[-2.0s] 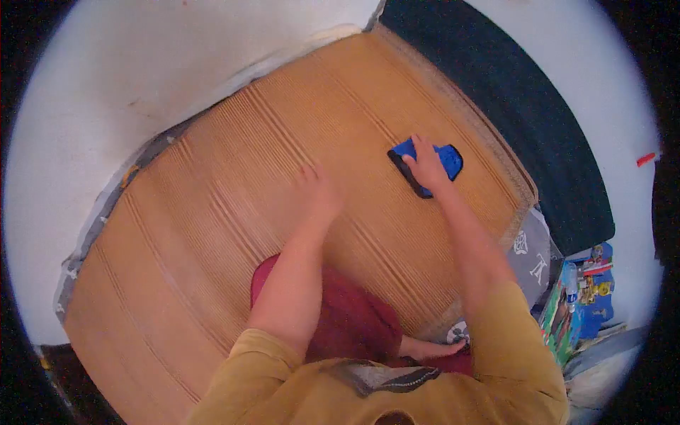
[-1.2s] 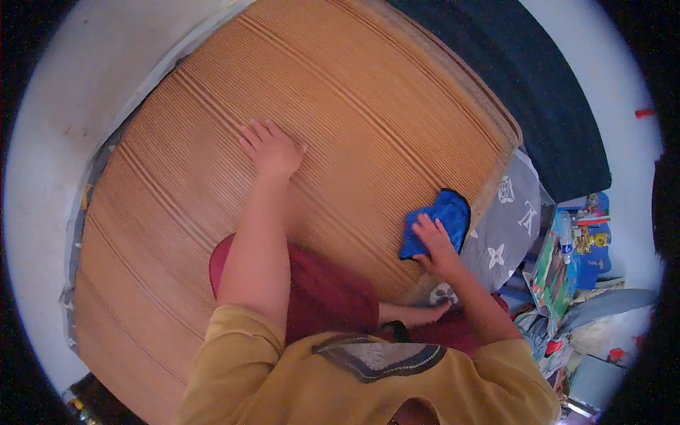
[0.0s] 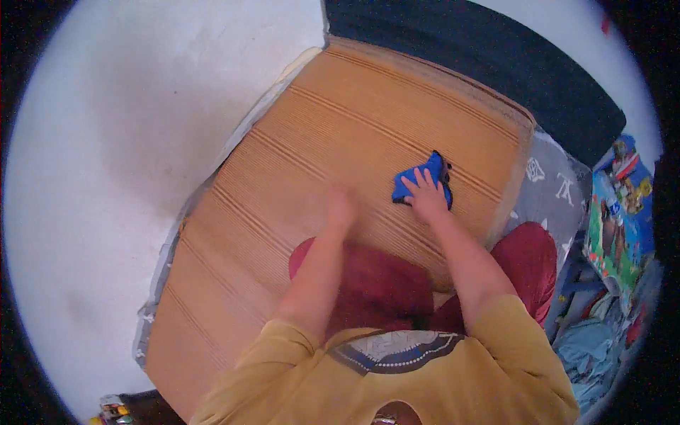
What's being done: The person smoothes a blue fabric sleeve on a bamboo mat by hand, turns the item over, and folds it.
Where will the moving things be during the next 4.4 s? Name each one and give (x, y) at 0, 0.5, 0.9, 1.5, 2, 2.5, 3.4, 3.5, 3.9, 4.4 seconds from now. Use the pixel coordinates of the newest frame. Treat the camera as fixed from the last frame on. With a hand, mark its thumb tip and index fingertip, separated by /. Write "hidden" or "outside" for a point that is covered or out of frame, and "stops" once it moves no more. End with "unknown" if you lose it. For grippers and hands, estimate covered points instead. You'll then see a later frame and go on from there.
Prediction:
blue cloth with black trim: (425, 182) (467, 193) (459, 207) (289, 121) (335, 147) (463, 219) (287, 113) (286, 114) (386, 166) (483, 225)
left hand: (355, 203)/(351, 185) (347, 194)/(336, 174) (324, 202)/(303, 181) (322, 180)/(297, 171) (316, 184)/(293, 172) unknown
right hand: (407, 201)/(404, 178) (455, 215)/(446, 194) (453, 236)/(435, 214) (280, 141)/(273, 131) (336, 171)/(321, 159) (466, 248)/(443, 231) (280, 129)/(270, 121) (278, 129)/(269, 121) (391, 191)/(372, 178) (492, 246)/(469, 241)

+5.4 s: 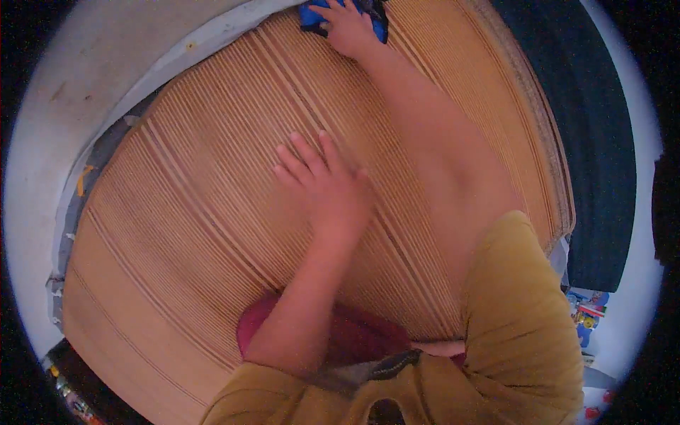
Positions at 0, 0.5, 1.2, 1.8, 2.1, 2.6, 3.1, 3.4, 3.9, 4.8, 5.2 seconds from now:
blue cloth with black trim: (344, 17) (443, 208) (463, 265) (327, 34) (324, 30) (480, 251) (480, 251) (432, 132) (341, 18) (456, 277) (457, 282)
left hand: (356, 171)/(319, 135) (336, 155)/(305, 122) (325, 161)/(298, 124) (340, 166)/(315, 125) (334, 165)/(308, 125) (312, 153)/(291, 117) (316, 162)/(283, 126) (322, 166)/(296, 130) (333, 172)/(303, 136) (397, 273)/(395, 255) (385, 360)/(376, 336)
right hand: (316, 30)/(314, 4) (440, 240)/(415, 217) (456, 289)/(439, 273) (306, 51)/(286, 31) (310, 48)/(293, 25) (472, 274)/(460, 252) (471, 270)/(458, 254) (427, 155)/(404, 130) (315, 25)/(312, 6) (448, 297)/(432, 287) (449, 302)/(433, 296)

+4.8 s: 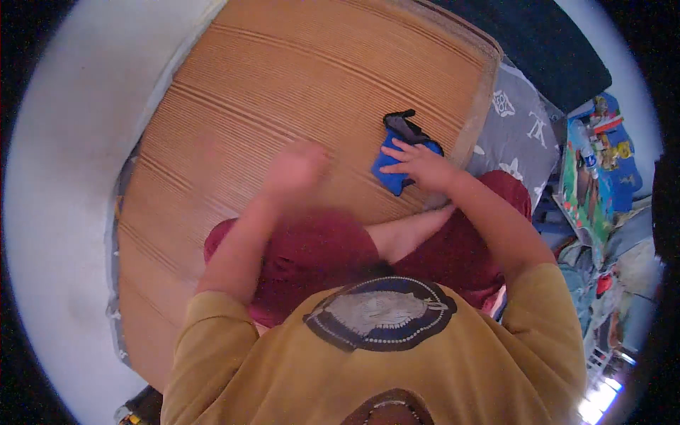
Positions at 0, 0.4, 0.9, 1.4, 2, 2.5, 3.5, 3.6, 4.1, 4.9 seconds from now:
blue cloth with black trim: (405, 154) (414, 161) (362, 160) (193, 86) (264, 113) (434, 196) (185, 102) (186, 98) (338, 147) (386, 178)
left hand: (323, 166)/(322, 157) (362, 258)/(347, 237) (274, 160)/(269, 157) (218, 148)/(202, 135) (225, 139)/(203, 130) (241, 148)/(230, 135) (196, 142)/(186, 143) (200, 143)/(187, 143) (221, 139)/(199, 128) (203, 184)/(191, 167)
right hand: (414, 179)/(384, 173) (423, 185)/(398, 185) (374, 186)/(342, 188) (195, 105)/(177, 102) (271, 135)/(249, 135) (443, 220)/(414, 215) (185, 114)/(168, 113) (179, 113)/(168, 110) (351, 177)/(316, 170) (396, 203)/(366, 199)

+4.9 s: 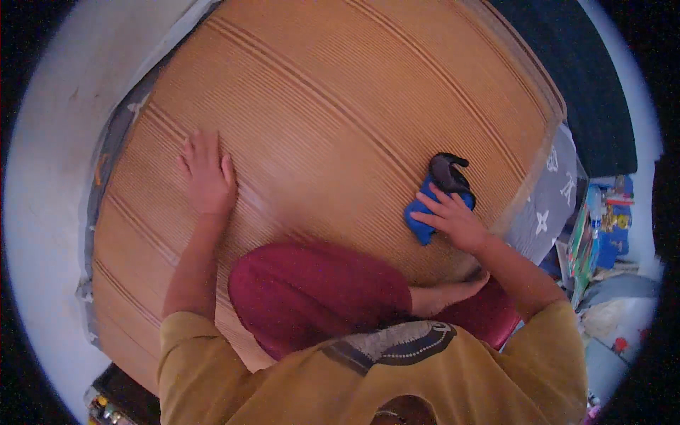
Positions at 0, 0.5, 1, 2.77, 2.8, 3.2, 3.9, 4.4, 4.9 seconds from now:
blue cloth with black trim: (440, 200) (247, 47) (282, 69) (299, 92) (317, 102) (464, 235) (306, 85) (231, 33) (403, 181)
left hand: (224, 155)/(212, 130) (233, 161)/(220, 133) (227, 155)/(217, 131) (223, 152)/(216, 126) (222, 152)/(215, 126) (213, 144)/(208, 118) (226, 151)/(217, 125) (228, 153)/(220, 125) (217, 147)/(212, 122)
right hand: (442, 226)/(416, 217) (237, 74)/(217, 66) (285, 94)/(253, 90) (291, 115)/(267, 104) (314, 132)/(288, 120) (463, 261)/(442, 250) (302, 113)/(274, 103) (216, 52)/(203, 42) (407, 212)/(375, 197)

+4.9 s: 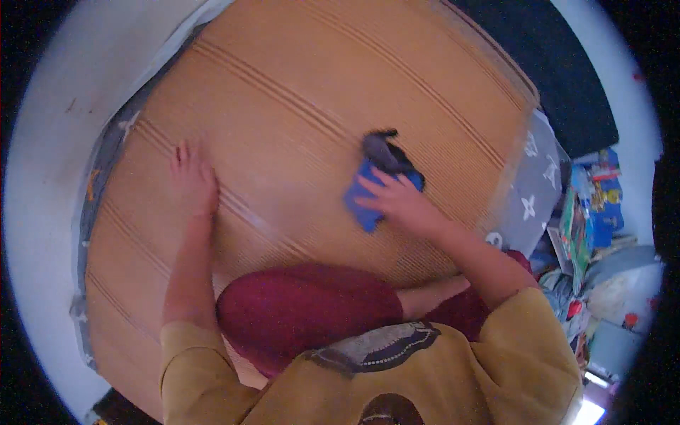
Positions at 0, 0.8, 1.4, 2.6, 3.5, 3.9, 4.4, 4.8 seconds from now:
blue cloth with black trim: (384, 183) (339, 151) (203, 67) (387, 177) (354, 176) (355, 178) (427, 235) (279, 129)
right hand: (391, 213)/(358, 201) (340, 179)/(307, 166) (190, 92)/(177, 79) (419, 164)/(394, 156) (424, 144)/(429, 128) (332, 203)/(330, 167) (405, 260)/(396, 227) (256, 147)/(253, 111)

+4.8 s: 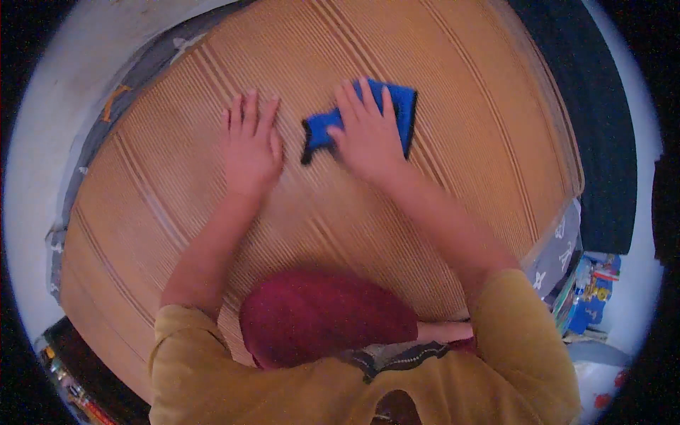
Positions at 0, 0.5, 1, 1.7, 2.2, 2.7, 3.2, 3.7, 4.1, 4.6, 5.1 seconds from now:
blue cloth with black trim: (363, 121) (297, 16) (447, 243) (433, 182) (304, 15) (408, 136) (475, 275) (405, 122) (308, 22) (428, 242) (449, 272)
left hand: (270, 128)/(272, 97) (271, 128)/(277, 94) (254, 119)/(258, 91) (262, 126)/(264, 95) (263, 134)/(267, 98) (261, 128)/(266, 98) (250, 116)/(258, 88) (263, 128)/(265, 96) (266, 133)/(270, 97) (261, 118)/(262, 91) (211, 274)/(204, 246)
right hand: (330, 129)/(341, 89) (267, 19)/outside (427, 267)/(434, 229) (409, 196)/(418, 153) (280, 9)/outside (393, 155)/(394, 117) (459, 291)/(469, 261) (381, 133)/(390, 95) (286, 20)/outside (410, 267)/(413, 227) (426, 283)/(439, 254)

